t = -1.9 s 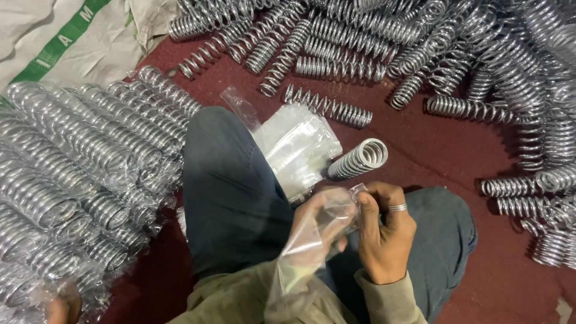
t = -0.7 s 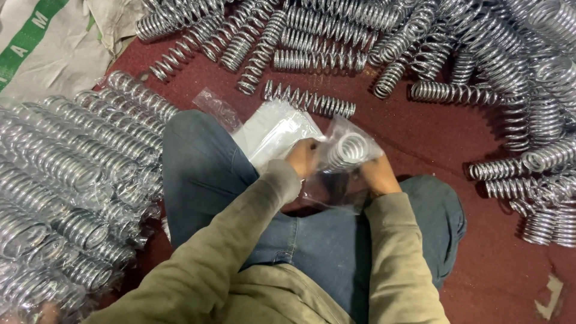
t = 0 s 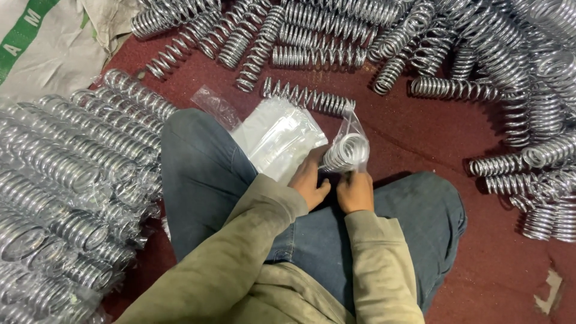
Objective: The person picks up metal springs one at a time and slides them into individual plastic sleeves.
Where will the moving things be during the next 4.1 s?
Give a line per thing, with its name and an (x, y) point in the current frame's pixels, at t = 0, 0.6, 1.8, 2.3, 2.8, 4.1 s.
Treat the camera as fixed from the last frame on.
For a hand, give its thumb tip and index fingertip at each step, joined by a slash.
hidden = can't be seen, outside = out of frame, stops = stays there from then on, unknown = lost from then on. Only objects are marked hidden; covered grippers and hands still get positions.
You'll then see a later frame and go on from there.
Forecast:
chrome coil spring: (345, 155) (336, 181) (350, 157) (332, 153) outside hidden
clear plastic sleeve: (347, 147) (338, 174) (342, 151) (335, 153) outside hidden
chrome coil spring: (308, 97) (308, 97) (308, 97) (308, 97) (308, 97) (360, 140)
left hand: (327, 173)/(327, 145) (343, 202)/(334, 157) (340, 130)/(351, 135) (330, 135)/(343, 133) (60, 169)/(77, 159) (210, 111)/(206, 114)

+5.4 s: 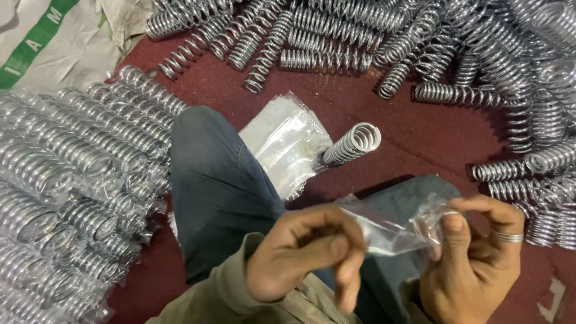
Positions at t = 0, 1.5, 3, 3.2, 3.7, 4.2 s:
chrome coil spring: (351, 146) (351, 146) (362, 133) (352, 167) (358, 209) (344, 221)
clear plastic sleeve: (392, 227) (322, 184) (368, 124) (352, 163) (362, 211) (345, 220)
left hand: (350, 247)/(364, 246) (353, 127)/(353, 135) (347, 181)/(330, 159) (353, 207)/(337, 165) (380, 212)/(384, 205) (338, 233)/(342, 188)
right hand: (453, 210)/(456, 212) (381, 135)/(377, 138) (330, 198)/(351, 168) (360, 199)/(358, 170) (373, 212)/(386, 206) (368, 240)/(348, 206)

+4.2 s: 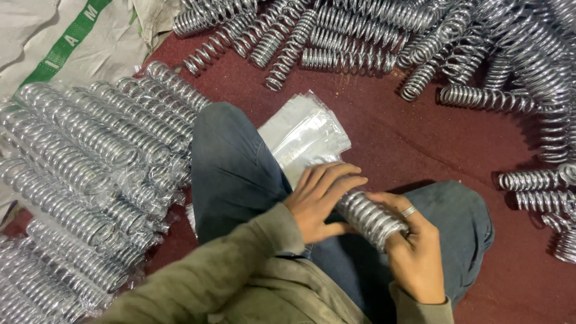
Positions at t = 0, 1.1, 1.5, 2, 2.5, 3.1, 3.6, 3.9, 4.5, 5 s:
chrome coil spring: (364, 214) (124, 128) hidden hidden hidden hidden hidden hidden hidden hidden
clear plastic sleeve: (364, 214) (124, 128) hidden hidden hidden hidden hidden hidden hidden hidden
chrome coil spring: (348, 60) (348, 60) (348, 60) (348, 60) (344, 51) (334, 86) (350, 113) (357, 138) (357, 147) (374, 154)
clear plastic sleeve: hidden hidden hidden hidden hidden hidden hidden hidden (284, 83) (385, 118)
bunch of sleeved springs: (72, 157) (98, 163) (86, 182) (46, 266) hidden hidden hidden hidden hidden hidden
left hand: (356, 227)/(362, 182) (177, 140)/(165, 141) (152, 171)/(141, 173) (87, 260)/(97, 238) (253, 135)/(246, 113) (261, 111)/(252, 114) (269, 119)/(262, 116) (282, 119)/(271, 106) (263, 84)/(265, 66) (354, 100)/(376, 86)
right hand: (387, 236)/(368, 200) (371, 202)/(374, 193) (367, 210)/(371, 198) (361, 205)/(363, 191) (350, 99)/(358, 70) (361, 114)/(350, 89) (354, 151)/(375, 118) (357, 161)/(378, 139) (347, 150)/(368, 109) (378, 153)/(434, 117)

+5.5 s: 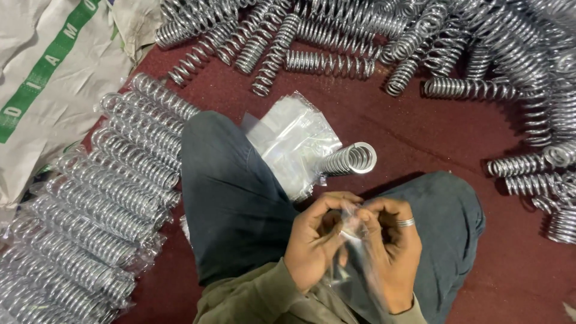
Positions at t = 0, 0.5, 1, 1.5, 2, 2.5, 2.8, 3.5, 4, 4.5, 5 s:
chrome coil spring: (348, 160) (348, 160) (348, 160) (348, 160) (348, 160) (348, 160) (348, 160) (348, 152) (370, 118) (351, 170) (334, 177)
clear plastic sleeve: (353, 257) (324, 245) (325, 201) (347, 171) (345, 159) (337, 161) (336, 152) (344, 145) (371, 115) (354, 189) (344, 194)
left hand: (353, 221)/(355, 212) (319, 190)/(330, 215) (323, 159)/(325, 170) (343, 126)/(345, 135) (347, 126)/(344, 135) (325, 146)/(326, 146) (319, 149)/(318, 153) (317, 155)/(318, 152) (347, 166)/(332, 139) (364, 203)/(358, 168) (371, 207)/(379, 201)
right hand: (365, 212)/(367, 212) (362, 202)/(359, 212) (358, 177)/(355, 182) (371, 135)/(369, 141) (372, 137)/(366, 137) (351, 145)/(340, 150) (343, 149)/(336, 160) (350, 162)/(350, 155) (326, 180)/(348, 155) (359, 168)/(354, 166) (373, 199)/(382, 175)

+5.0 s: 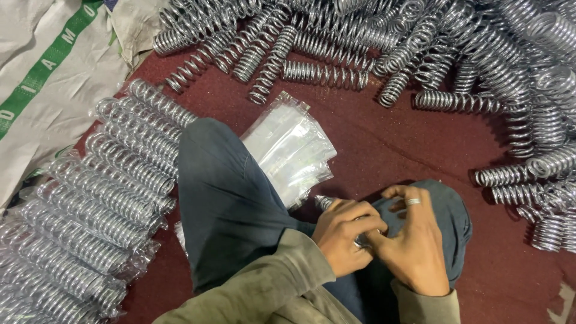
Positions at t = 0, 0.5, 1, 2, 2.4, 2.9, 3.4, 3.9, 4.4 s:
chrome coil spring: (347, 223) (319, 215) (93, 201) hidden hidden hidden hidden hidden hidden
clear plastic sleeve: (347, 223) (341, 214) (102, 200) hidden hidden hidden hidden hidden hidden
chrome coil spring: (325, 75) (325, 75) (325, 75) (329, 83) (313, 108) (316, 120) (335, 196) (341, 207) (341, 207)
clear plastic sleeve: hidden hidden hidden hidden hidden (272, 102) (282, 124) (302, 196) (322, 304)
left hand: (375, 237)/(383, 232) (319, 221)/(322, 213) (147, 211)/(100, 194) (271, 138)/(260, 126) (273, 131)/(262, 122) (264, 113)/(255, 91) (266, 115)/(271, 113) (281, 196)/(284, 186) (316, 267)/(325, 267)
right hand: (377, 229)/(385, 204) (361, 226)/(342, 202) (261, 279)/(260, 227) (353, 93)/(368, 89) (363, 129)/(374, 133) (334, 159)/(336, 148) (331, 177)/(345, 179) (316, 218)/(338, 180) (360, 265)/(350, 271)

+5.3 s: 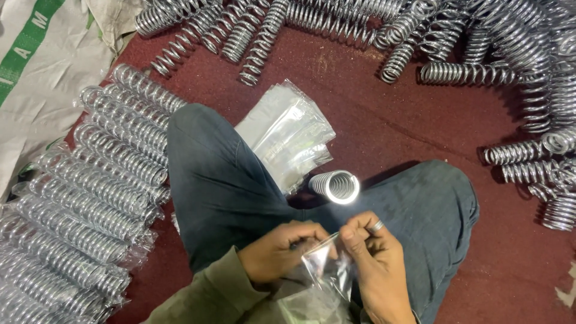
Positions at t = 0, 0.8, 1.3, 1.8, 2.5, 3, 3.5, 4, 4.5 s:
chrome coil spring: (335, 186) (335, 186) (335, 186) (335, 186) (341, 192) (353, 146) (369, 165) (357, 166) (350, 188)
clear plastic sleeve: (320, 274) (339, 209) (338, 187) (325, 191) (343, 179) (352, 140) (370, 161) (360, 162) (351, 182)
left hand: (325, 243)/(324, 256) (328, 152)/(329, 165) (318, 167)/(322, 177) (306, 176)/(305, 177) (328, 201)/(328, 169) (351, 168)/(331, 147) (341, 163)/(359, 142) (353, 196)/(329, 140) (362, 198)/(361, 157)
right hand: (349, 226)/(350, 242) (354, 153)/(351, 163) (347, 164)/(342, 168) (330, 182)/(329, 177) (341, 200)/(343, 178) (340, 187)/(355, 153) (403, 164)/(396, 146) (363, 169)/(397, 135) (379, 160)/(374, 171)

